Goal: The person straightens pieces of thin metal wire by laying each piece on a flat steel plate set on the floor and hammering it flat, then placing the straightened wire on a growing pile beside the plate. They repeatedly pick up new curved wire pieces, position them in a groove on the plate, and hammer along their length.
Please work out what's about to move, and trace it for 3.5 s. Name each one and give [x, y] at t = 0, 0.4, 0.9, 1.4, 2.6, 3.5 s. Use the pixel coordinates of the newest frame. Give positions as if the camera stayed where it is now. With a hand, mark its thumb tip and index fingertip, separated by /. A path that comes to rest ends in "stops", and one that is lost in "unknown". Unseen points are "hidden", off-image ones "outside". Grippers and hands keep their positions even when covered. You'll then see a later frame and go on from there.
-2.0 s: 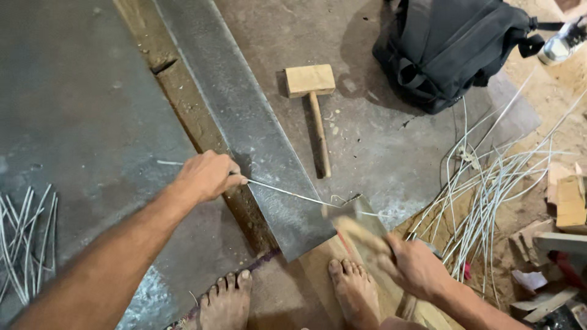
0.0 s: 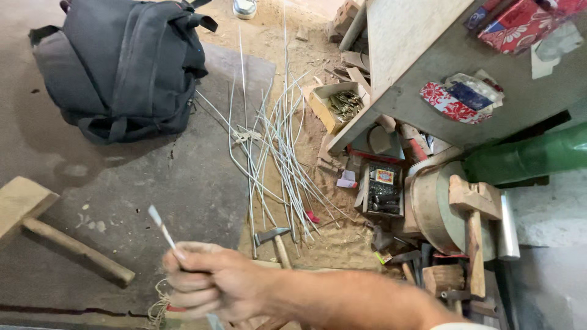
wide-headed steel hammer with wooden handle: [271, 324] [271, 324] [271, 324] [271, 324] [150, 324] [124, 329]
long curved metal wire: hidden hidden [290, 160] [344, 166] outside outside
right hand: [166, 293]/[156, 302] [178, 266]/[174, 263] [310, 195]/[309, 187] [459, 162]/[419, 145] outside outside/[183, 312]

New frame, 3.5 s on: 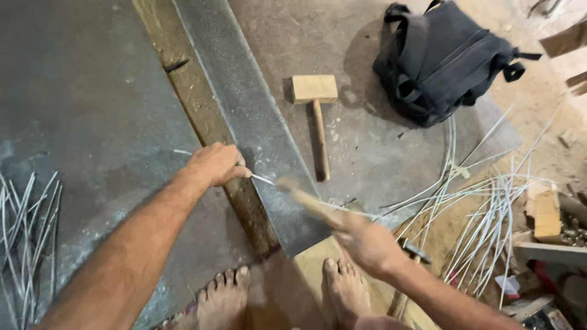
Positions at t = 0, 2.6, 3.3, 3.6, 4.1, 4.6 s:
wide-headed steel hammer with wooden handle: [319, 209] hidden hidden hidden [346, 301] [350, 299]
long curved metal wire: hidden hidden [455, 170] [337, 207] [297, 204] [291, 201]
right hand: [350, 239]/[358, 237] [469, 247]/[475, 250] [458, 231]/[459, 234] [399, 255]/[399, 249] [376, 276]/[380, 266] [382, 316]/[385, 304]

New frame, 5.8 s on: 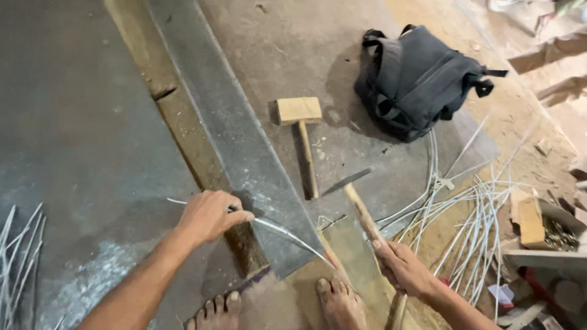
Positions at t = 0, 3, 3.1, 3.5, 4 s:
wide-headed steel hammer with wooden handle: [368, 222] [447, 242] [447, 242] [386, 236] [334, 248]
long curved metal wire: hidden [339, 259] [277, 239] [274, 219] [272, 222]
right hand: [377, 243]/[383, 266] [376, 283]/[366, 282] [371, 264]/[363, 267] [377, 264]/[381, 264] [346, 281]/[362, 278]

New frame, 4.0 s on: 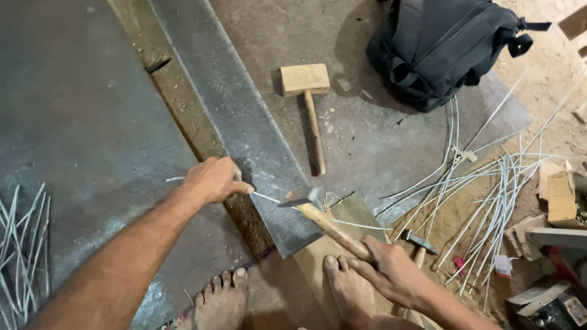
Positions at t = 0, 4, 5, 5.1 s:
wide-headed steel hammer with wooden handle: [336, 231] [403, 320] [352, 276] [355, 240]
long curved metal wire: hidden [483, 179] [285, 198] [287, 197]
left hand: [251, 192]/[234, 188] [289, 166]/[291, 139] [252, 191]/[234, 193] [254, 189]/[235, 190]
right hand: [351, 262]/[368, 259] [480, 222]/[472, 220] [371, 292]/[365, 273] [358, 264]/[353, 250]

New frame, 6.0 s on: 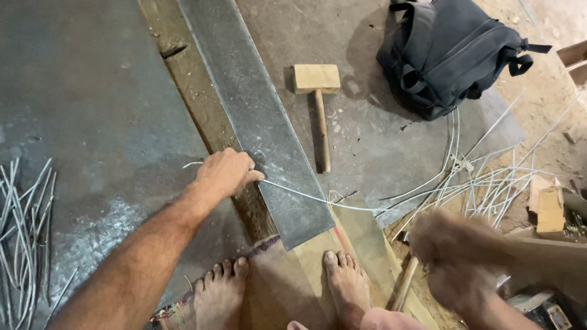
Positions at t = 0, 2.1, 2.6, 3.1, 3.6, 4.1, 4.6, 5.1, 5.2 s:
wide-headed steel hammer with wooden handle: [491, 249] hidden hidden [336, 286] [336, 286] [350, 277] [355, 204] [342, 263] [329, 288]
long curved metal wire: hidden hidden [545, 238] [428, 134] [306, 202] [293, 192] [289, 188] [285, 181] [294, 182]
right hand: [415, 239]/[403, 227] [484, 235]/[488, 240] [523, 243]/[525, 246] [457, 216]/[458, 212] [366, 228]/[369, 223] [379, 288]/[380, 273] [378, 232]/[388, 230] [365, 283]/[372, 280] [363, 308]/[365, 296]

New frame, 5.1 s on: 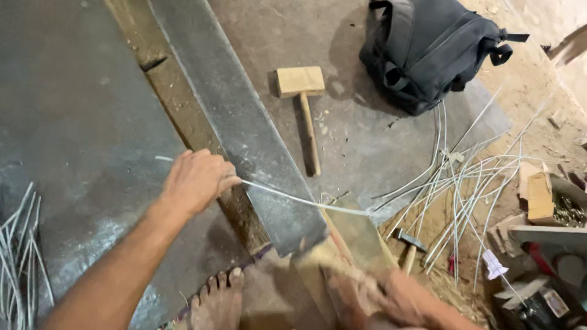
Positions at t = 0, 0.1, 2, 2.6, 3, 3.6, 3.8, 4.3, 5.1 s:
wide-headed steel hammer with wooden handle: [338, 267] [327, 293] [350, 291] [368, 269] stops
small cross-peen hammer: [408, 259] [408, 259] [408, 259] [405, 275] [422, 263] [314, 172] [315, 173] [305, 193] [311, 175]
short metal wire piece: hidden hidden hidden [235, 203] [259, 191] [255, 191] [254, 194] [262, 185] [300, 194]
left hand: [239, 182]/[227, 178] [242, 185]/[233, 181] [250, 209]/[252, 185] [230, 244]/[234, 232] [242, 227]/[242, 219] [231, 230]/[233, 221] [232, 227]/[233, 220] [241, 216]/[243, 209] [282, 215]/[279, 182]
right hand: [361, 286]/[367, 282] [360, 311]/[362, 299] [365, 313]/[358, 303] [392, 285]/[409, 289] [419, 283]/[436, 274] [338, 199]/[353, 192] [341, 203]/[354, 198] [333, 218]/[348, 211] [304, 225]/[311, 215]

